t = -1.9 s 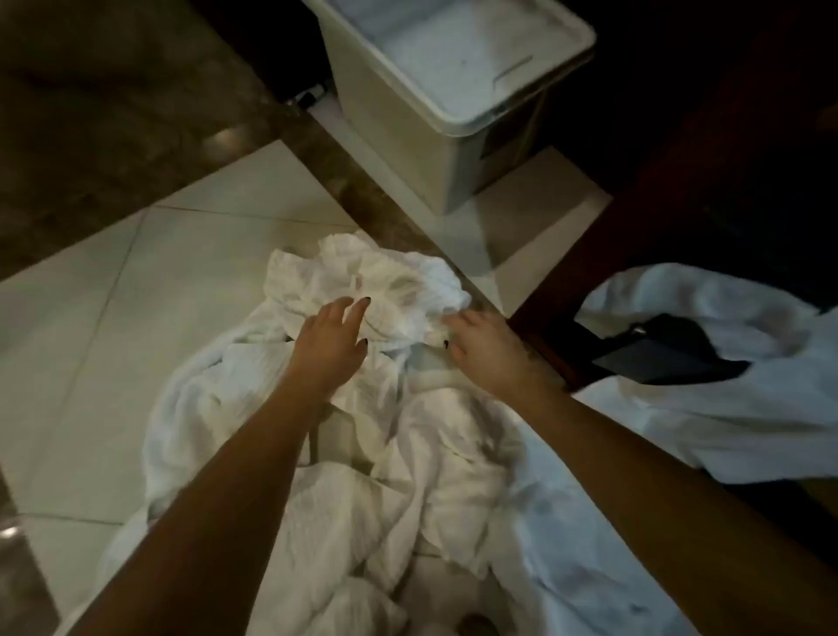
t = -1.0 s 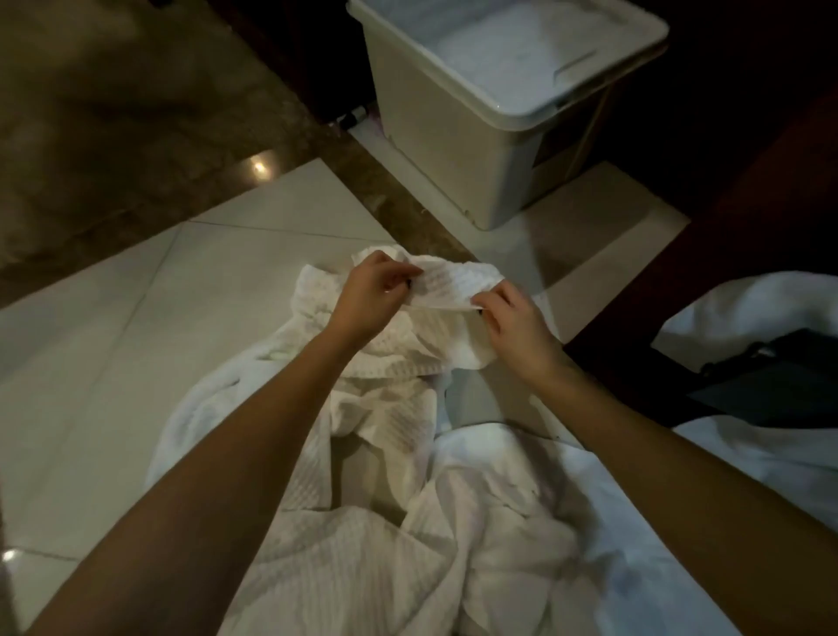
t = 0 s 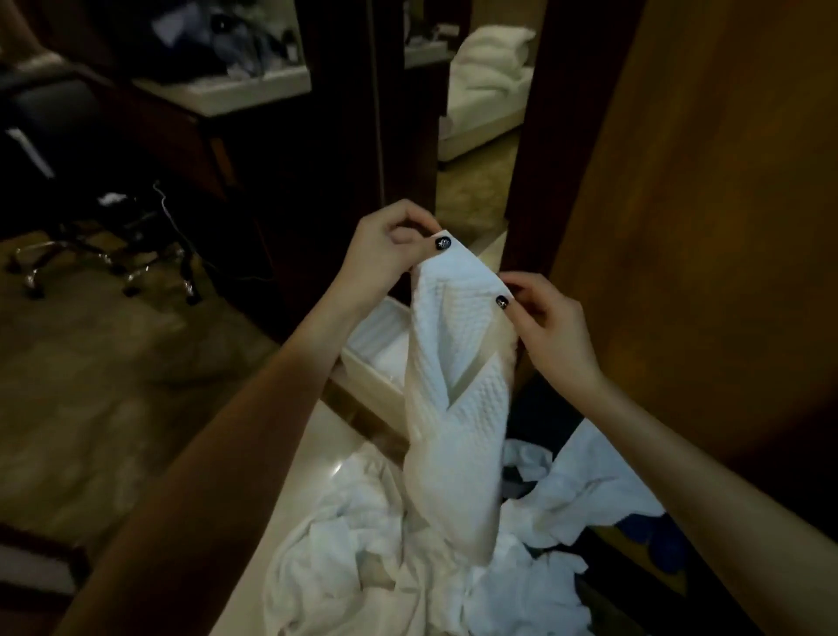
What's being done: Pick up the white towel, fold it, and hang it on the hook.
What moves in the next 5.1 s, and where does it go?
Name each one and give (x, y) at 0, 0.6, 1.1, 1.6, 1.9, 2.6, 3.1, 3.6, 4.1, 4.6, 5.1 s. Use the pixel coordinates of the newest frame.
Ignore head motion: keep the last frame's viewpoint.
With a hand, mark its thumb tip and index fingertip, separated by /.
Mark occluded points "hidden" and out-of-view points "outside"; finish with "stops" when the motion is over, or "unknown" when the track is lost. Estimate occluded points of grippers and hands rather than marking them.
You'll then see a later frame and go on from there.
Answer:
white waffle-textured towel: (458, 400) (827, 476) outside outside outside outside outside outside outside outside outside
left hand: (443, 247)/(437, 241) outside outside outside outside unknown
right hand: (502, 298)/(493, 274) outside unknown

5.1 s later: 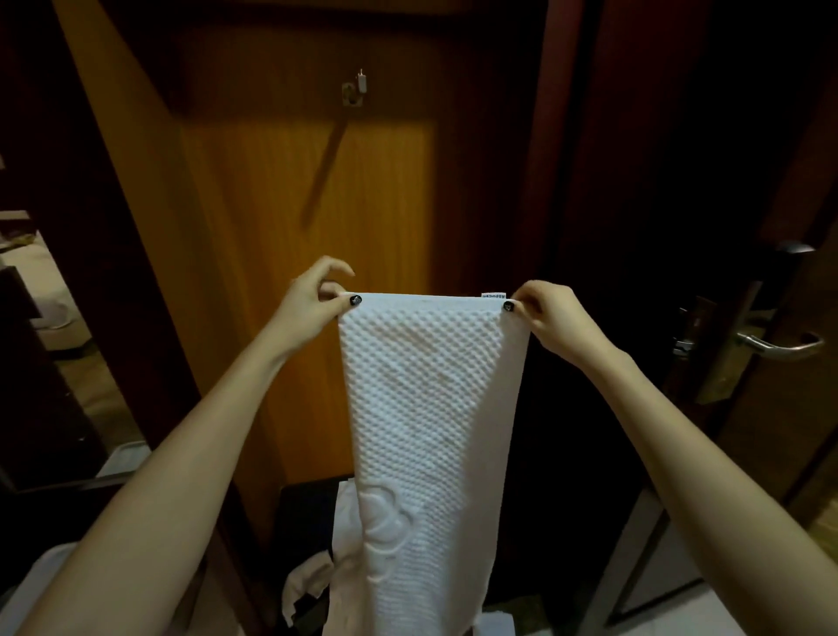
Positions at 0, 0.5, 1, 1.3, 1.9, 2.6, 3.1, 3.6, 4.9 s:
white waffle-textured towel: (426, 452) (396, 433) (391, 427) (396, 431) (401, 430) (395, 425) (426, 415) (411, 344) (436, 286)
left hand: (353, 301)/(351, 286) (359, 282)/(355, 284) (375, 265)/(372, 263) (371, 264)/(375, 257) (376, 282)/(374, 259) (360, 277)/(380, 265) (398, 274)/(406, 238) (404, 191)/(403, 154) (305, 109)/(297, 78)
right hand: (511, 299)/(510, 304) (435, 309)/(430, 300) (391, 284)/(400, 278) (381, 273)/(388, 274) (404, 280)/(419, 282) (421, 262)/(441, 266) (433, 214)/(455, 162) (437, 278)/(435, 240) (462, 276)/(442, 240)

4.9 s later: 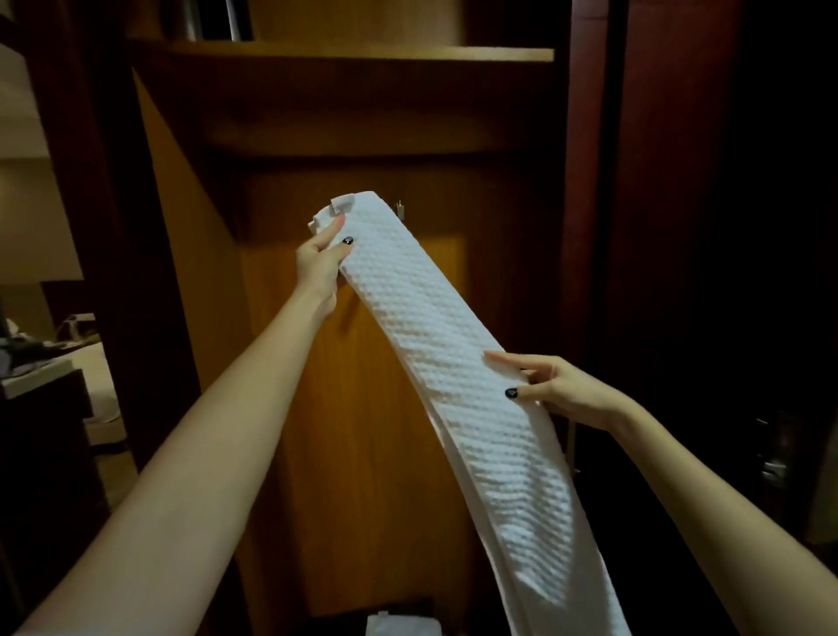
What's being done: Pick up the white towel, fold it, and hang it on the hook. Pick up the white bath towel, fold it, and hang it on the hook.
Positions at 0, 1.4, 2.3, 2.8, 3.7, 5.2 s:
white waffle-textured towel: (478, 407) (403, 215) (405, 253) (403, 236) (391, 244) (397, 272)
left hand: (351, 244)/(345, 218) (295, 238)/(281, 225) (380, 220)/(387, 195) (372, 213)/(379, 195) (350, 231)/(358, 211) (374, 358)/(383, 334)
right hand: (505, 395)/(483, 359) (400, 188)/(393, 163) (409, 245)/(409, 212) (432, 217)/(428, 201) (426, 223)/(415, 200) (414, 375)/(407, 340)

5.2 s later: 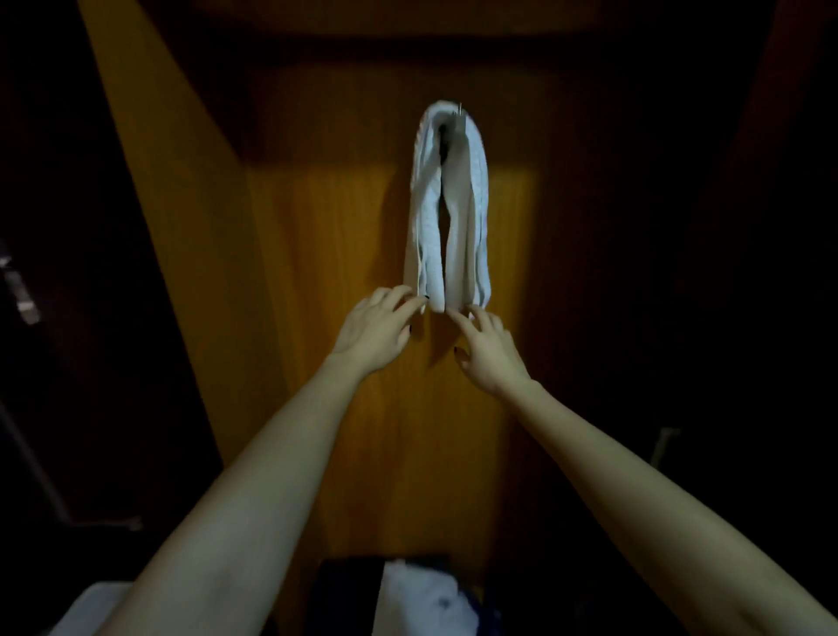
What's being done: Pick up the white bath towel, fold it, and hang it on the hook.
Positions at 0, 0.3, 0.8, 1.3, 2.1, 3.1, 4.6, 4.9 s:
white towel with blue flower: (419, 603) (419, 603) (419, 603) (419, 603) (404, 569) outside (624, 595) (656, 598)
left hand: (407, 326)/(422, 295) (386, 505)/(403, 465) outside outside (389, 620)/(384, 616) (420, 626)/(422, 618) (555, 279)/(585, 260) (510, 282)/(527, 259)
right hand: (458, 351)/(452, 304) (448, 532)/(441, 479) outside outside (454, 627)/(457, 626) (449, 622)/(451, 594) (678, 456)/(692, 371) (726, 475)/(677, 439)

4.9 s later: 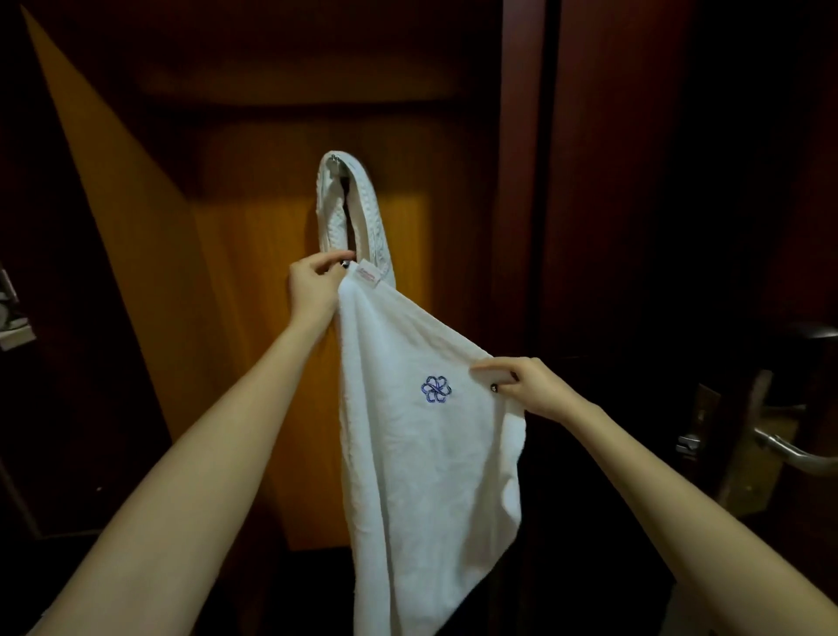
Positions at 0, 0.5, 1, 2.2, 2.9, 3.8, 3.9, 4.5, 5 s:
white towel with blue flower: (426, 452) (404, 423) (393, 428) (366, 439) (348, 433) (393, 433) (391, 431) (378, 438) (375, 442)
left hand: (340, 266)/(350, 251) (300, 297)/(314, 287) (348, 305)/(358, 300) (344, 335)/(341, 324) (321, 302)/(315, 304) (331, 291)/(327, 292) (335, 294)/(330, 286) (364, 298)/(360, 294) (364, 295)/(369, 297)
right hand: (501, 388)/(470, 367) (496, 351)/(472, 351) (372, 313)/(373, 309) (395, 310)/(382, 305) (423, 347)/(436, 355) (464, 290)/(457, 281) (464, 295)/(453, 288) (384, 320)/(376, 307) (362, 306)/(371, 303)

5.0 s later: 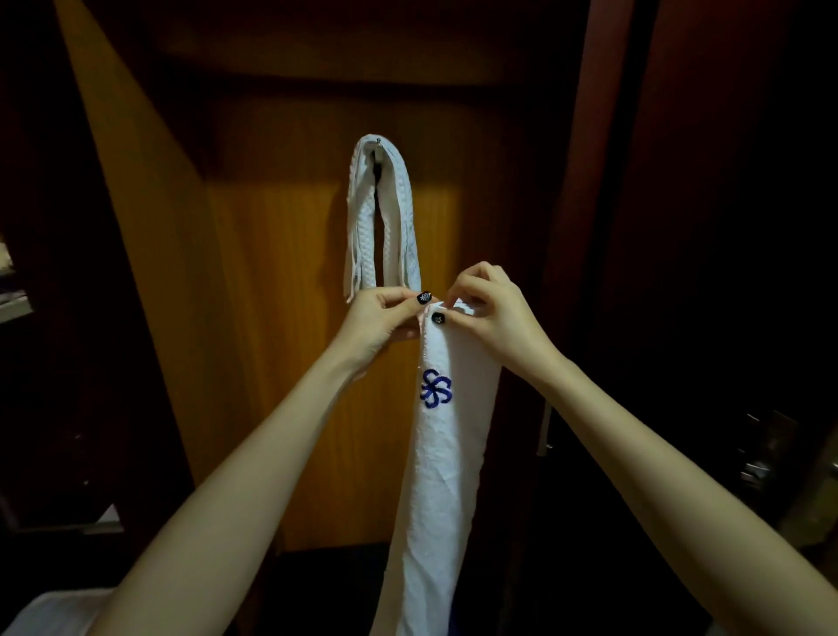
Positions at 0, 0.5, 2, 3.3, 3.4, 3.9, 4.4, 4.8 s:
white towel with blue flower: (443, 466) (429, 457) (456, 403) (527, 403) (526, 404) (497, 404) (473, 373) (430, 337)
left hand: (433, 301)/(439, 303) (408, 298)/(414, 290) (466, 286)/(493, 234) (500, 301)/(509, 266) (512, 315)/(516, 264) (475, 252)/(479, 232) (434, 267)/(442, 230) (394, 244)/(391, 210)
right hand: (433, 314)/(444, 310) (459, 326)/(474, 325) (504, 262)/(534, 203) (521, 284)/(519, 255) (523, 282)/(517, 250) (507, 335)/(525, 269) (474, 314)/(473, 275) (433, 308)/(431, 267)

